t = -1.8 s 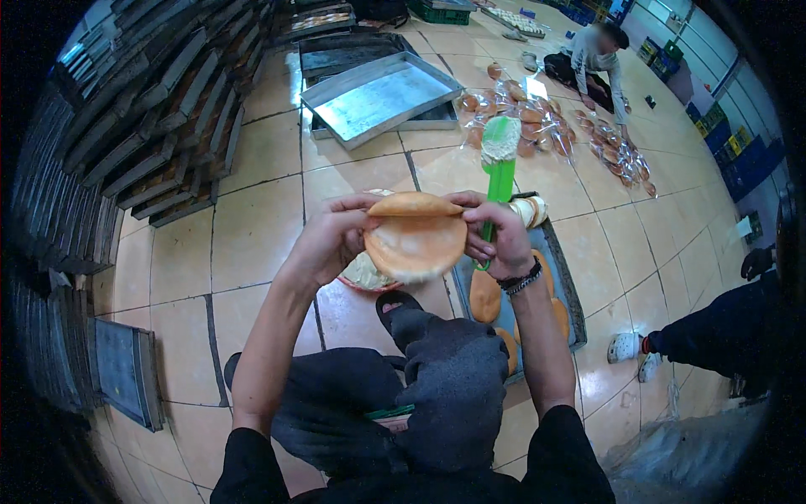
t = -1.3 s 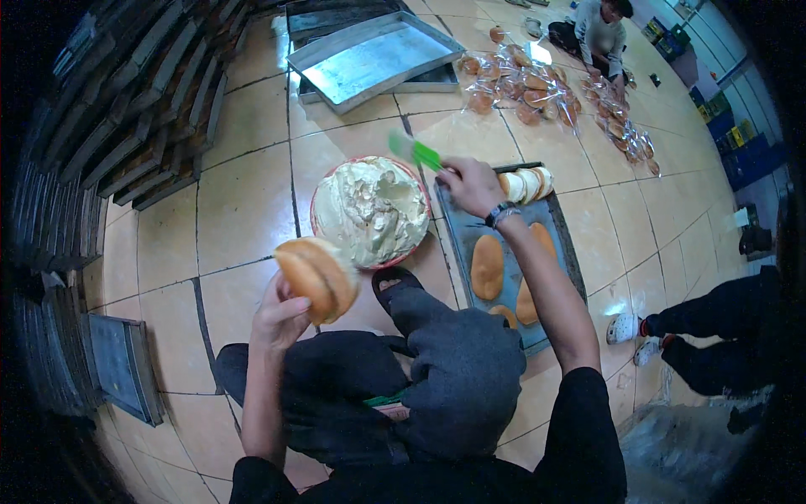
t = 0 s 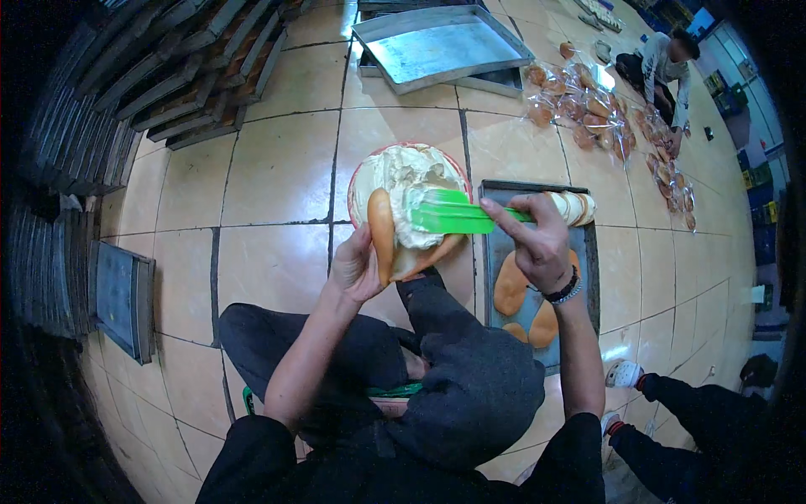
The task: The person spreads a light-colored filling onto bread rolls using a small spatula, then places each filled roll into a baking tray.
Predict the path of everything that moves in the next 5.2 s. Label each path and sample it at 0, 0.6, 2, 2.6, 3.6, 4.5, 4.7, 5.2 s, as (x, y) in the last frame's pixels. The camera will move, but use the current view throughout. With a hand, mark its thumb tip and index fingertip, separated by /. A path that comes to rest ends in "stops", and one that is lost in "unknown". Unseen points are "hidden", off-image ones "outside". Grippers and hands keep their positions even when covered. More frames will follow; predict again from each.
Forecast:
green spatula: (460, 214) (431, 245) (479, 227) (492, 226) (563, 231) (539, 253) (542, 257) (613, 243)
oval bread roll: (398, 242) (378, 183) (391, 194) (421, 228) (526, 215) (538, 206) stops
oval bread roll: (510, 285) (510, 285) (510, 285) (510, 285) (510, 285) (510, 285) (517, 277) (528, 221)
left hand: (350, 226)/(391, 200) (357, 174)/(366, 163) (415, 209)/(398, 172) (417, 214)/(428, 214) (484, 216)/(473, 198) (403, 280)/(397, 260) (436, 280)/(432, 256) (489, 217)/(483, 188)
right hand: (519, 232)/(487, 203) (498, 262)/(464, 234) (500, 267)/(494, 240) (520, 254)/(520, 230) (518, 228)/(542, 236) (507, 265)/(532, 272) (501, 271)/(525, 276) (549, 248)/(559, 258)

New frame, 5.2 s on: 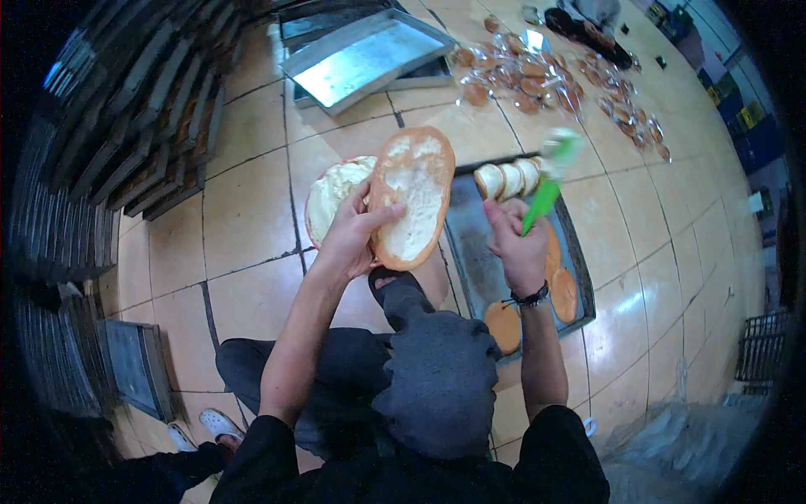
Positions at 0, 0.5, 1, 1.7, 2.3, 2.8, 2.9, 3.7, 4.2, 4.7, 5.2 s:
green spatula: (545, 192) (428, 148) (390, 169) (428, 202) (403, 200) (358, 214) (362, 211) (414, 213) (389, 222) (338, 247) (359, 236)
oval bread roll: (411, 198) (293, 239) (244, 253) (251, 269) (288, 254) (286, 253) (280, 249) (247, 215) (301, 225) (295, 211) (301, 269)
left hand: (405, 206)/(400, 181) (325, 230)/(330, 187) (285, 243)/(296, 217) (243, 269)/(259, 253) (271, 275)/(289, 252) (280, 241)/(316, 209) (282, 240)/(311, 212) (260, 225)/(260, 201) (344, 244)/(311, 195) (314, 218)/(293, 190) (288, 277)/(324, 235)
right hand: (476, 217)/(492, 224) (395, 211)/(390, 187) (371, 215)/(360, 205) (443, 211)/(449, 214) (409, 212)/(407, 215) (418, 213)/(371, 196) (429, 206)/(377, 192) (448, 231)/(429, 212) (415, 247)/(403, 237) (383, 255)/(365, 236) (394, 234)/(379, 215)

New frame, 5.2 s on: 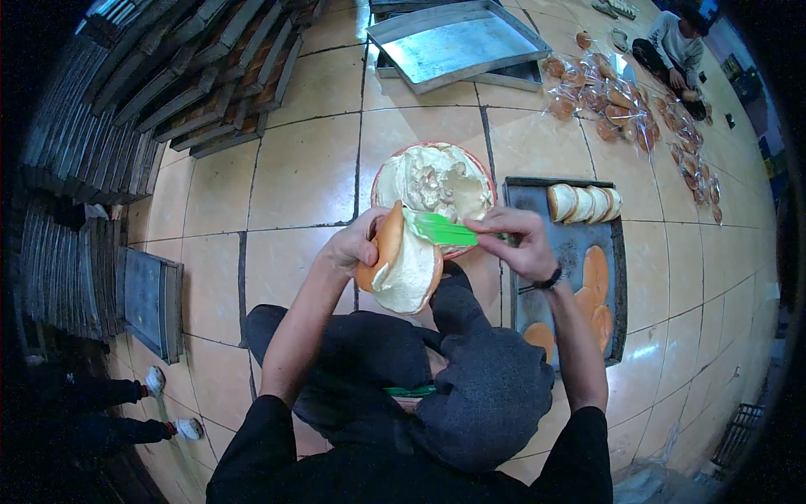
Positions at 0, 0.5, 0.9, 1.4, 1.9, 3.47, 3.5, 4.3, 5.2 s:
green spatula: (451, 232) (467, 204) (489, 190) (439, 226) (502, 190) (595, 239) (590, 226) (476, 150) (474, 170)
oval bread roll: (401, 261) (404, 191) (393, 200) (388, 192) (415, 209) (544, 198) stops
oval bread roll: (586, 304) (586, 304) (586, 304) (586, 304) (586, 304) (538, 259) (529, 248) (370, 222) (367, 243)
left hand: (369, 260)/(411, 220) (419, 207)/(403, 171) (394, 192)/(395, 178) (379, 176)/(389, 173) (412, 196)/(419, 187) (495, 253)/(488, 222) (511, 248)/(504, 217) (339, 216)/(364, 208) (321, 256)/(352, 231)
right hand: (487, 239)/(476, 216) (492, 236)/(481, 224) (534, 217)/(523, 204) (498, 256)/(483, 235) (510, 236)/(501, 229) (566, 250)/(558, 247) (565, 237)/(555, 234) (489, 180)/(475, 174) (484, 188)/(478, 188)

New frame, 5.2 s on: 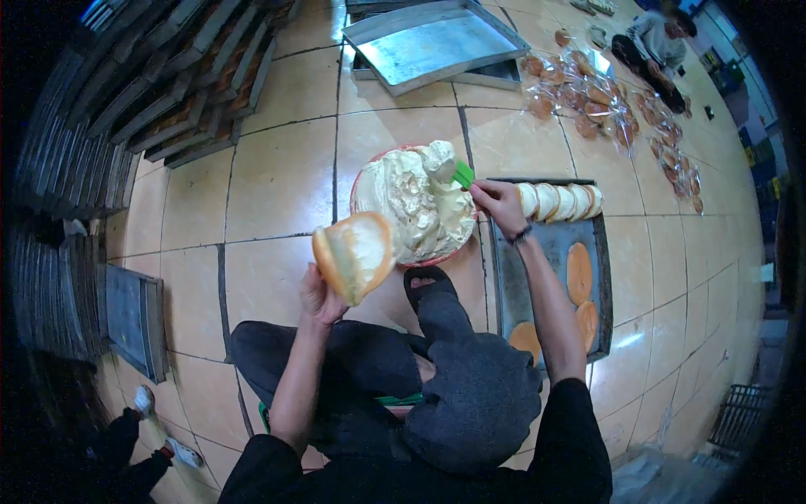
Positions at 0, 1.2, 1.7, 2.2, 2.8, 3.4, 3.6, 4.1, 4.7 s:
green spatula: (460, 173) (445, 247) (436, 218) (472, 219) (444, 236) (463, 249) (486, 195) (433, 243) (532, 222)
oval bread roll: (354, 256) (339, 189) (371, 205) (359, 219) (390, 231) (395, 274) (381, 232) (382, 213) (466, 223)
left hand: (305, 269)/(336, 241) (334, 193)/(340, 171) (384, 220)/(366, 178) (366, 220)/(361, 196) (377, 211)/(388, 203) (381, 287)/(408, 244) (397, 262)/(388, 214) (393, 224)/(382, 193) (450, 240)/(435, 207)
right hand: (471, 192)/(464, 192) (485, 265)/(456, 244) (472, 252)/(457, 229) (490, 256)/(486, 231) (491, 261)/(481, 238) (513, 252)/(496, 233) (522, 231)/(515, 213) (470, 277)/(461, 255) (475, 250)/(505, 239)

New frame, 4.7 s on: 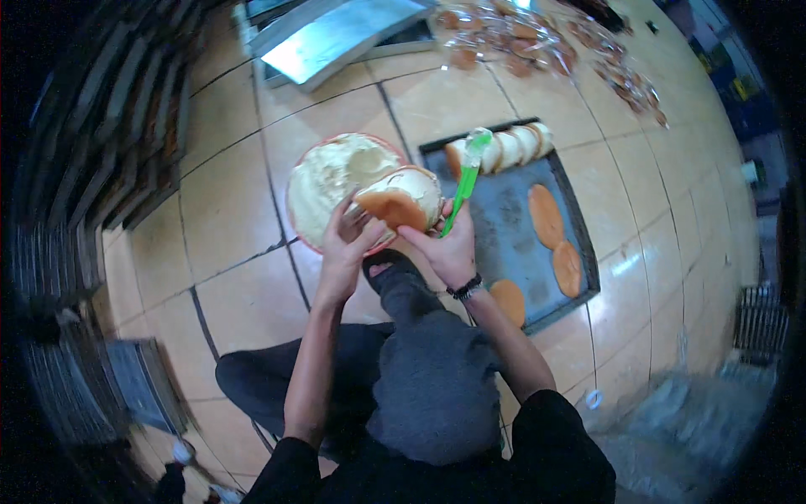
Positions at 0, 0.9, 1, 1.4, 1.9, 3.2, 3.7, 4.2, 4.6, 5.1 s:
green spatula: (466, 181) (558, 193) (573, 200) (528, 211) (527, 222) (409, 164) (402, 179) (384, 183) (375, 192) (340, 260)
oval bread roll: (401, 200) (449, 166) stops
oval bread roll: (545, 215) (545, 215) (549, 214) (523, 261) (528, 270) (239, 267) (267, 289) (312, 257) (290, 255) (248, 223)
left hand: (376, 226)/(357, 196) (333, 299)/(323, 285) (337, 297)/(327, 282) (390, 253)/(386, 238) (348, 271)/(349, 255) (212, 284)/(235, 256) (242, 306)/(258, 280) (269, 259)/(296, 230) (269, 247)/(294, 210) (240, 216)/(254, 193)
right hand: (412, 227)/(441, 206) (535, 215)/(563, 215) (544, 218)/(570, 223) (523, 243)/(540, 232) (523, 262)/(544, 243) (438, 171)/(445, 167) (410, 187)/(416, 185) (410, 193)/(395, 171) (456, 183)/(395, 172) (422, 251)/(367, 242)

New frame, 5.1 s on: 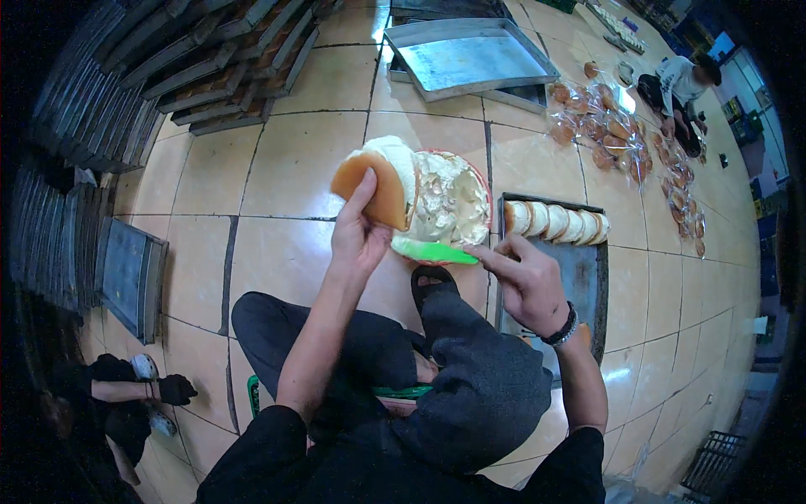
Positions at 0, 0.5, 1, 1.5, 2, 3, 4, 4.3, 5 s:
green spatula: (441, 252) (466, 221) (475, 198) (474, 206) (443, 259) (622, 267) (602, 224) (552, 193) (498, 201)
oval bread roll: (377, 184) (399, 203) (391, 200) (392, 213) (385, 187) (602, 261) stops
oval bread roll: (584, 335) (584, 335) (584, 335) (584, 335) (584, 335) (584, 335) (494, 220) (450, 203) (285, 192)
left hand: (363, 175)/(377, 163) (418, 218)/(402, 168) (371, 190)/(382, 179) (383, 203)/(389, 190) (383, 184)/(384, 174) (354, 284)/(348, 254) (512, 237)/(506, 211) (446, 219)/(441, 183) (261, 209)/(273, 192)
right hand: (507, 271)/(475, 245) (486, 244)/(482, 221) (485, 244)/(484, 216) (512, 237)/(499, 212) (475, 278)/(468, 261) (592, 269)/(608, 276) (575, 234)/(562, 227) (497, 221)/(497, 208) (511, 212)/(517, 212)

